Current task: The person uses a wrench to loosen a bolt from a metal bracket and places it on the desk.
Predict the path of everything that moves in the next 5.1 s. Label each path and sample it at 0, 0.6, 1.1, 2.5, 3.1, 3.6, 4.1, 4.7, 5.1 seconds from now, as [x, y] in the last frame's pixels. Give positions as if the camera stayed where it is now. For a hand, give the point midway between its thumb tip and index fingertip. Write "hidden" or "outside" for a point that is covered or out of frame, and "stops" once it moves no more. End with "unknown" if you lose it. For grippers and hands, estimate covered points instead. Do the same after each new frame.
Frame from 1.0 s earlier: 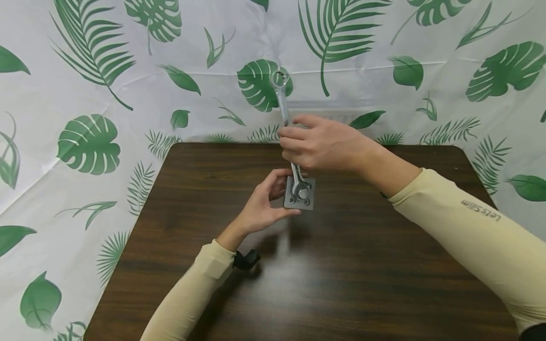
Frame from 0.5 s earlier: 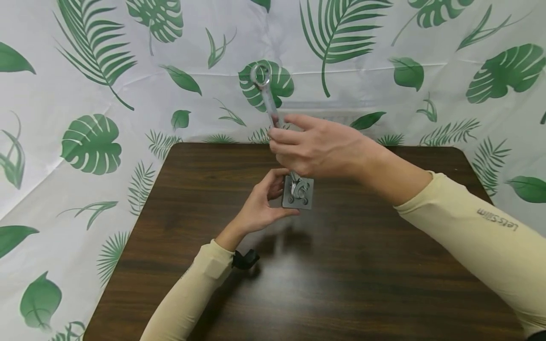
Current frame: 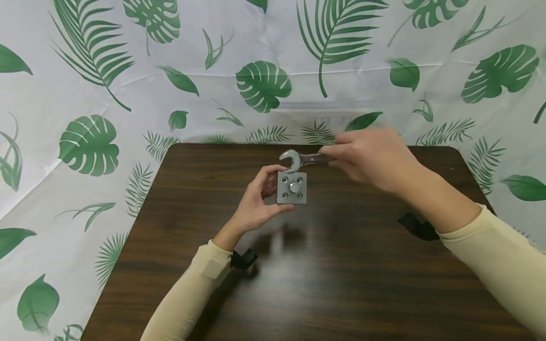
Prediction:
silver combination wrench: [337, 156] [324, 227] [309, 244] [288, 245] [308, 227] [331, 208] [337, 180] [335, 163] [320, 147]
silver hex bolt: [294, 188] [289, 181] [291, 182] [293, 185] [289, 181] [290, 182] [290, 184] [295, 188] [304, 194]
right hand: [329, 159] [317, 221] [303, 232] [284, 231] [301, 221] [320, 208] [331, 185] [332, 167] [322, 148]

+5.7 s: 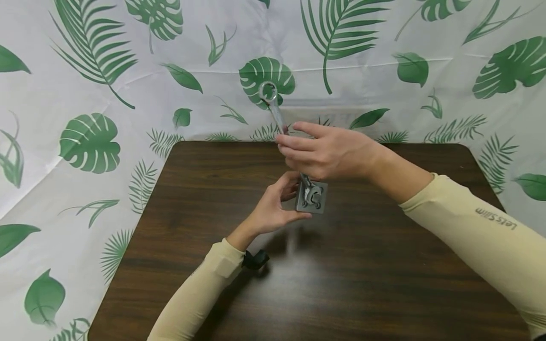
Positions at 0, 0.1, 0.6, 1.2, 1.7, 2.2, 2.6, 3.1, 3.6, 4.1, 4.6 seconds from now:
silver combination wrench: [290, 147] [289, 148] [340, 130] [348, 213] [319, 240] [314, 242] [305, 244] [291, 243] [298, 236] [315, 226] [336, 192]
square gray metal bracket: [311, 197] [312, 197] [306, 194] [294, 178] [291, 176] [289, 177] [290, 178] [293, 178] [291, 178] stops
silver hex bolt: [315, 197] [316, 198] [310, 194] [296, 177] [294, 175] [292, 176] [294, 176] [297, 178] [296, 177] [290, 175] [291, 177]
left hand: [312, 196] [313, 196] [307, 195] [295, 179] [292, 177] stops
right hand: [294, 154] [293, 156] [331, 132] [344, 212] [315, 232] [309, 232] [300, 235] [289, 233] [294, 228] [309, 219] [326, 193]

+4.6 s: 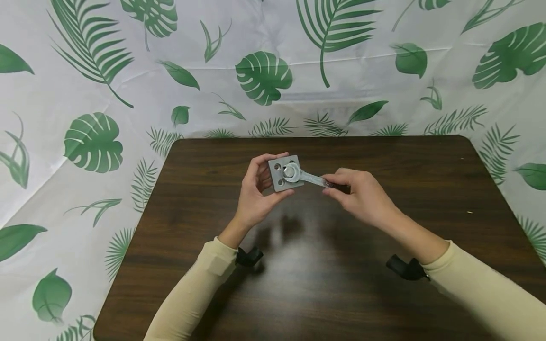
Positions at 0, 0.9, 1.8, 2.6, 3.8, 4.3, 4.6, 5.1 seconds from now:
silver combination wrench: [334, 186] [308, 127] [266, 137] [348, 129] [358, 225] [360, 229] stops
square gray metal bracket: [286, 173] [299, 183] [301, 186] [289, 181] [279, 181] [278, 177] [279, 176] [282, 174]
silver hex bolt: [289, 171] [303, 183] [302, 187] [293, 180] [281, 178] [281, 175] [282, 173] [285, 172]
left hand: [288, 175] [300, 185] [301, 184] [291, 182] [280, 182] [280, 179] [281, 177] [283, 175]
right hand: [325, 187] [308, 136] [274, 150] [343, 117] [356, 223] [361, 229] [362, 231] [360, 219]

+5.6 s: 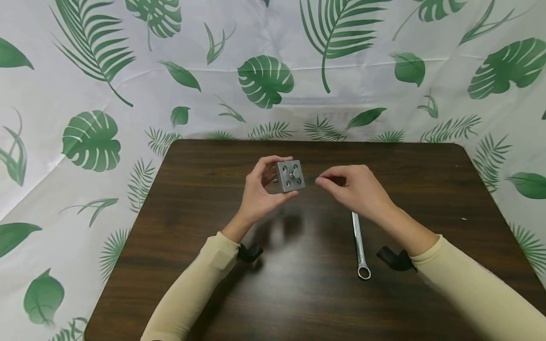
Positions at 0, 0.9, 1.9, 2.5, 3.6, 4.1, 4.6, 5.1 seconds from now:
right hand: [320, 181] [300, 174] [302, 172] [300, 172] stops

